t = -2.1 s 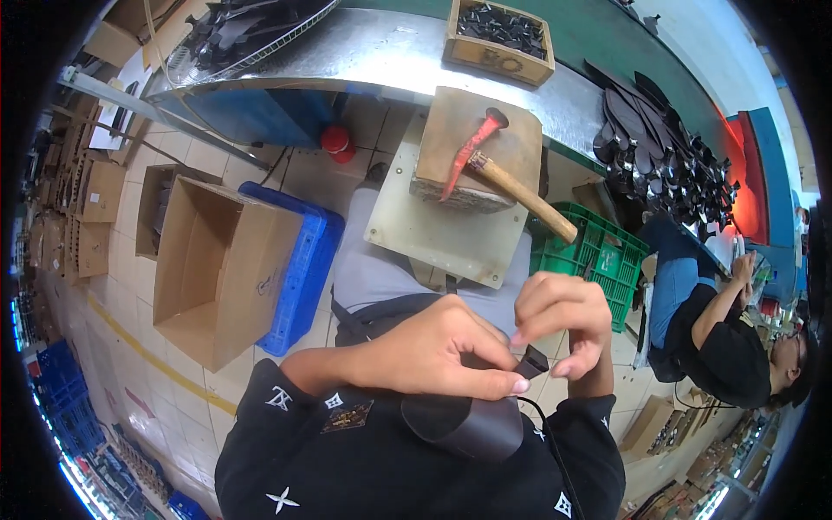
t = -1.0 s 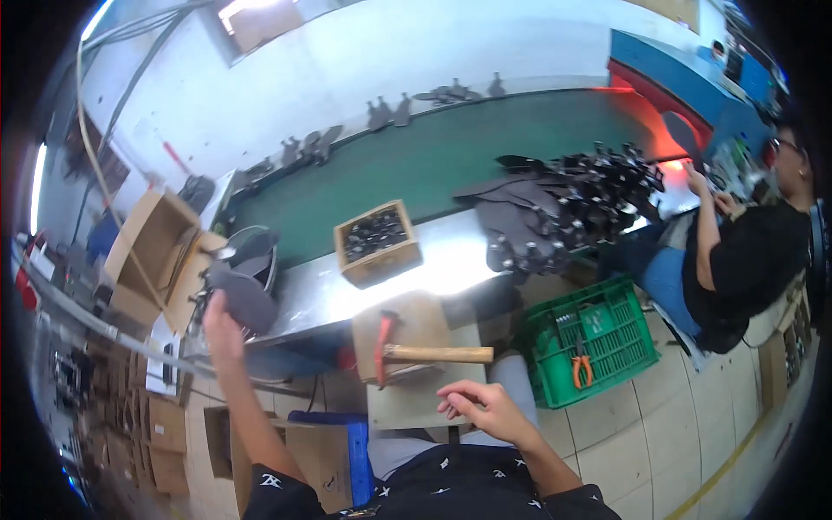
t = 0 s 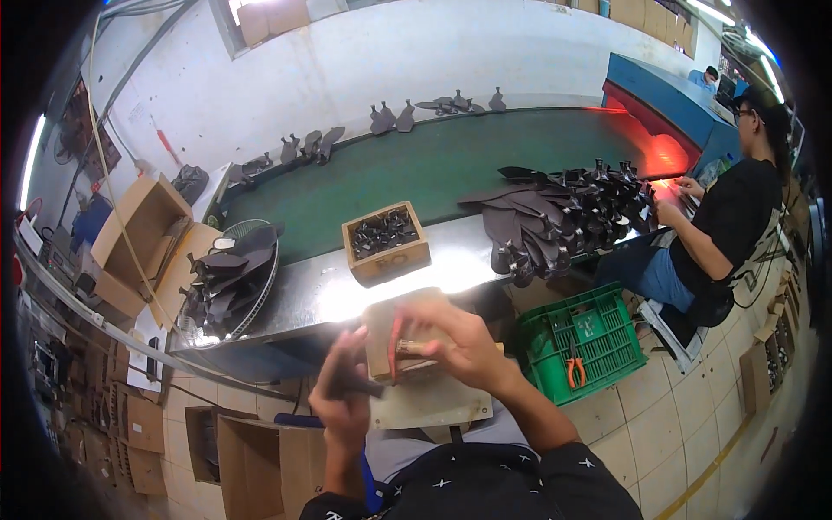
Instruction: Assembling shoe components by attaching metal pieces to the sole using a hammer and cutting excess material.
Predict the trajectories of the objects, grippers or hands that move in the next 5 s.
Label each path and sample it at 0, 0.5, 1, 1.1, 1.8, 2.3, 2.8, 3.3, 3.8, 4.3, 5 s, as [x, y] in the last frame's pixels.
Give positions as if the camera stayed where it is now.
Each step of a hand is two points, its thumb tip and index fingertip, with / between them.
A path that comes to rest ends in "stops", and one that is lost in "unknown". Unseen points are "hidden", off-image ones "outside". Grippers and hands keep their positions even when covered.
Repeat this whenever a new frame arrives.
red-headed hammer with wooden handle: [413, 348] [533, 384] [544, 410] [535, 408] [539, 447] [519, 418] [567, 332] [533, 332] [499, 318] [475, 303] [414, 300]
dark heeled shoe sole: [348, 377] [408, 371] [409, 386] [409, 386] [409, 386] [409, 386] [409, 386] [409, 386] [409, 386] [415, 382] [436, 377]
small black heel tip with metal pin: hidden hidden hidden hidden hidden hidden [445, 281] [456, 349] [437, 343] [432, 325] [421, 320]
left hand: [369, 364]/[348, 335] [397, 315]/[376, 296] [381, 237]/[373, 234] [380, 234]/[373, 232] [378, 260]/[384, 248] [382, 241]/[382, 233] [423, 284]/[431, 287] [443, 358]/[441, 346] [432, 356]/[424, 331] [412, 332]/[396, 298] [412, 324]/[405, 309]
right hand: [418, 365]/[396, 323] [529, 401]/[537, 407] [529, 406]/[524, 415] [518, 405]/[513, 415] [516, 428]/[518, 436] [500, 411]/[503, 421] [522, 336]/[519, 324] [461, 355]/[459, 339] [445, 343]/[445, 339] [437, 329]/[436, 324] [420, 315]/[411, 304]

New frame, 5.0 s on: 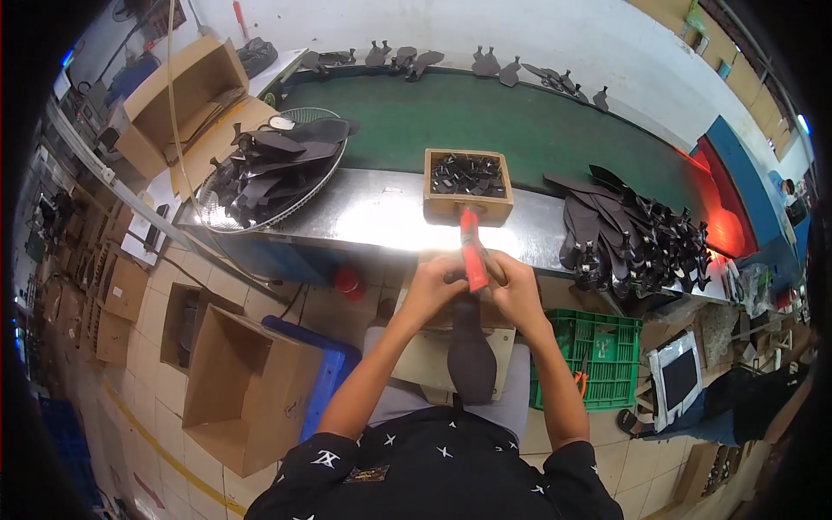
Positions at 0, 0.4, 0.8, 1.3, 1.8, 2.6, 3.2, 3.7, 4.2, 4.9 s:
red-headed hammer with wooden handle: [477, 257] [466, 269] [507, 288] [513, 280] [484, 251] [484, 306] [484, 306] [484, 306] [484, 306] [534, 346]
dark heeled shoe sole: [469, 343] [472, 343] [472, 345] [468, 348] [426, 366] [470, 448] [267, 176] [265, 167] stops
dark heeled shoe sole: hidden hidden hidden hidden hidden hidden hidden [599, 197] [659, 154] [460, 312]
small black heel tip with metal pin: [485, 283] [479, 278] [472, 272] [466, 278] [476, 310] [497, 382] hidden hidden hidden hidden
left hand: [472, 283]/[470, 264] [466, 282]/[464, 261] [472, 283]/[473, 270] [464, 296]/[449, 242] [439, 316]/[450, 302] [487, 403]/[502, 398] [212, 189]/[196, 182] [401, 244]/[399, 210] [556, 278]/[532, 184] [457, 273]/[447, 278]
right hand: [486, 278]/[483, 263] [486, 284]/[482, 267] [504, 319]/[515, 290] [512, 319]/[517, 288] [499, 292]/[506, 258] [522, 381]/[475, 377] [646, 272]/[642, 266] [604, 209]/[609, 209] [654, 142]/[644, 160] [538, 373]/[548, 361]

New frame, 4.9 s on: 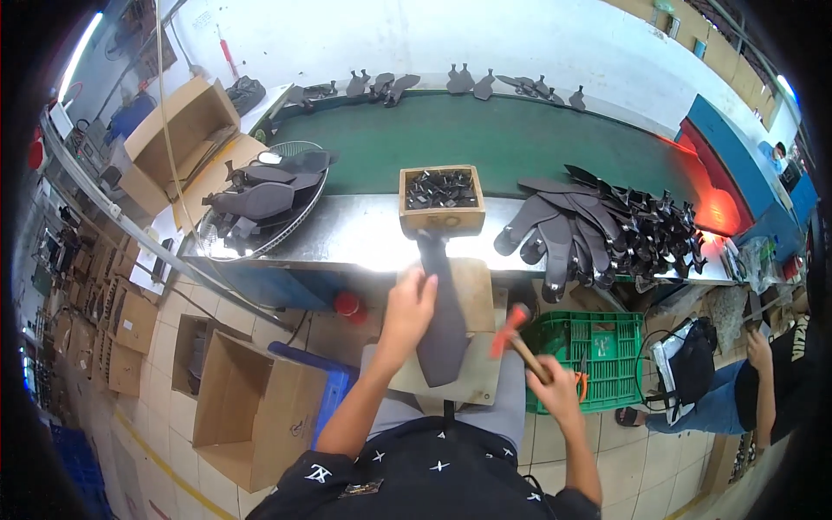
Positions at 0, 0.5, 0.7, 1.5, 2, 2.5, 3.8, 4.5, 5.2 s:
red-headed hammer with wooden handle: [523, 348] [576, 385] [547, 372] [565, 347] [551, 326] [509, 269] [451, 267] [466, 285] [460, 284]
dark heeled shoe sole: [439, 318] [437, 311] [437, 311] [437, 311] [437, 311] [438, 330] [448, 353] [450, 352] [443, 412]
small black heel tip with metal pin: hidden hidden hidden [498, 355] [500, 343] [478, 282] [446, 277] [447, 279] [449, 348]
left hand: [436, 282]/[428, 288] [440, 184]/[436, 181] [446, 181]/[442, 177] [468, 368]/[488, 359] [494, 360]/[495, 342] [446, 271]/[439, 259] [443, 285]/[440, 271] [452, 304]/[420, 246] [452, 366]/[462, 349]
right hand: [529, 376]/[538, 363] [551, 386]/[542, 380] [534, 378]/[543, 356] [499, 360]/[504, 344] [504, 347]/[500, 341] [484, 284]/[482, 282] [454, 281]/[453, 268] [471, 319]/[473, 292] [479, 313]/[472, 284]

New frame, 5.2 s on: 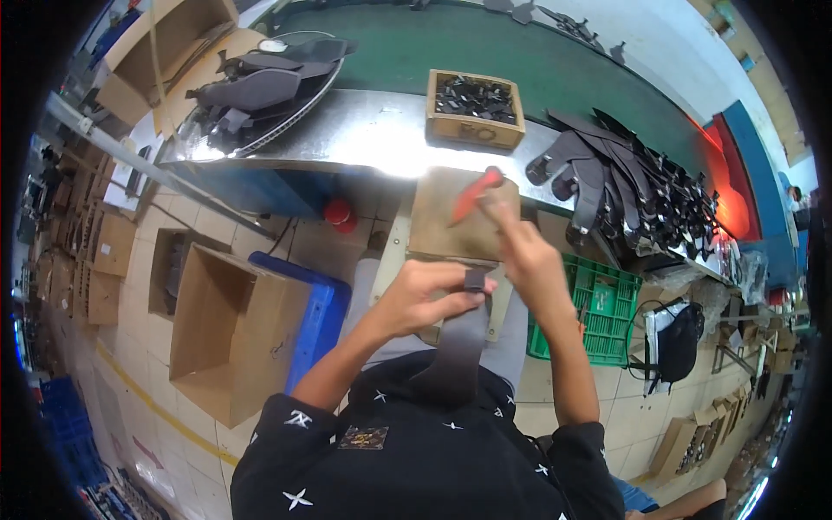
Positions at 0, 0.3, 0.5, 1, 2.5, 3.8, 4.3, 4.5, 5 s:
red-headed hammer with wooden handle: [489, 205] [470, 238] stops
orange-handled pliers: [582, 328] [582, 328] [582, 328] [585, 334] [575, 349] [555, 348] [602, 310] [588, 321] [606, 324]
dark heeled shoe sole: [458, 351] [426, 357] [463, 373] [477, 363] [492, 402] [478, 401] [475, 395] [482, 392] [489, 409]
small black heel tip with metal pin: [474, 278] [439, 286] [490, 300] [530, 308] [539, 334] [519, 327] [521, 327] [526, 324] hidden
left hand: [476, 300]/[487, 281] [447, 298]/[457, 311] [490, 313]/[491, 331] [530, 318]/[523, 329] [538, 352]/[535, 364] [520, 344]/[517, 360] [524, 344]/[514, 366] [528, 339]/[520, 360] [531, 374]/[529, 381]
right hand: [503, 241]/[502, 207] [588, 261]/[587, 269] [564, 323]/[575, 325] [573, 348]/[570, 330] [582, 383]/[583, 351] [568, 379]/[570, 355] [595, 328]/[593, 319] [583, 333]/[588, 324] [534, 356]/[525, 323]

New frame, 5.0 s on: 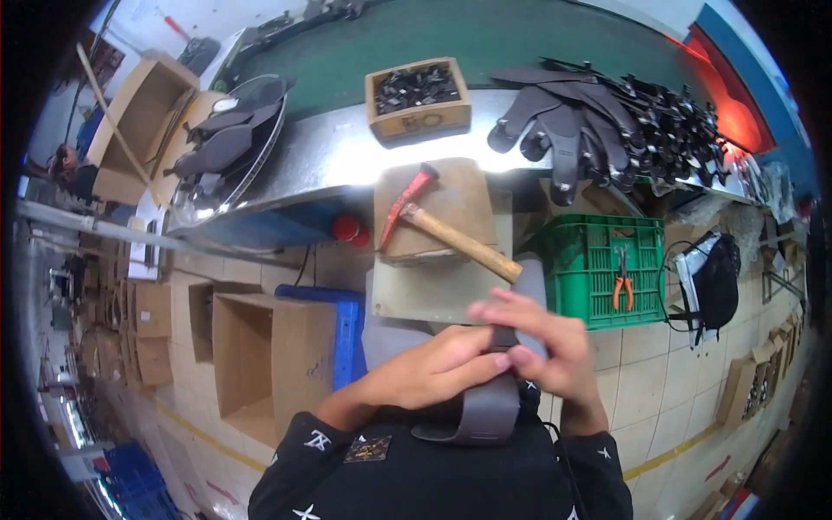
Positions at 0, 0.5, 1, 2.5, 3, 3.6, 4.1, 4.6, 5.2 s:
red-headed hammer with wooden handle: [439, 230] [439, 230] [439, 230] [609, 296] [623, 315] [603, 286] [538, 245] [433, 154] [433, 149]
dark heeled shoe sole: [486, 406] [559, 332] [610, 267] stops
dark heeled shoe sole: hidden hidden hidden [413, 247] [413, 247] [413, 247] [413, 247] [426, 266] [415, 266]
small black heel tip with metal pin: hidden hidden hidden hidden hidden [492, 299] [470, 272] [416, 180] [419, 180]
left hand: [504, 370]/[512, 375] [548, 348]/[549, 299] [531, 319]/[540, 303] [397, 79]/[396, 79] [409, 72]/[407, 65] [473, 331]/[438, 324] [441, 300]/[444, 280] [421, 190]/[414, 173] [425, 189]/[419, 179]
right hand: [507, 348]/[488, 314] [642, 289]/[652, 273] [685, 83]/[701, 93] [583, 289]/[581, 293] [586, 294]/[572, 294] [505, 334]/[492, 275] [478, 284]/[482, 272] [426, 178]/[425, 167] [431, 189]/[428, 169]

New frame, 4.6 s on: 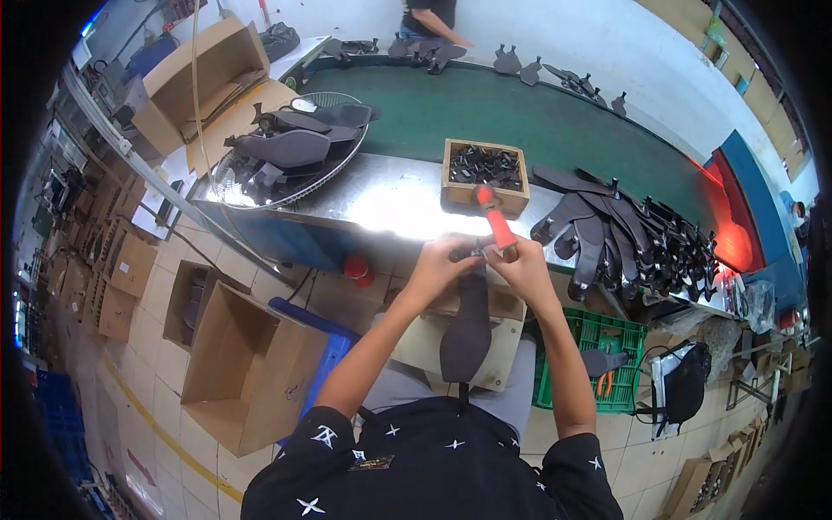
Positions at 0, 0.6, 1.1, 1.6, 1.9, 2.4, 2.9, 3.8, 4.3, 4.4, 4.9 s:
red-headed hammer with wooden handle: [499, 234] [506, 232] [532, 252] [504, 269] [512, 264] [491, 307] [491, 307] [491, 307] [491, 307] [491, 307] [550, 365]
dark heeled shoe sole: [468, 325] [467, 323] [469, 322] [470, 326] [462, 366] [415, 433] [416, 458] [307, 142] stops
dark heeled shoe sole: hidden hidden hidden hidden hidden hidden hidden [652, 222] [625, 158] [518, 189] [461, 306]
small black heel tip with metal pin: [476, 251] [478, 251] [478, 253] [483, 284] [486, 308] [498, 417] [463, 445] hidden hidden hidden hidden
left hand: [476, 260]/[474, 244] [481, 261]/[477, 250] [475, 273]/[469, 235] [479, 284]/[480, 249] [483, 327]/[492, 318] [479, 436]/[485, 441] [449, 457]/[454, 455] [238, 146]/[211, 143] [556, 262]/[533, 162] [565, 244]/[554, 180] [483, 273]/[468, 232]
right hand: [488, 252]/[489, 242] [495, 263]/[496, 246] [527, 285]/[534, 252] [501, 294]/[508, 263] [516, 294]/[521, 266] [492, 433]/[489, 402] [471, 454]/[474, 430] [660, 220]/[671, 218] [640, 142]/[633, 155] [625, 210]/[576, 196] [563, 400]/[567, 386]

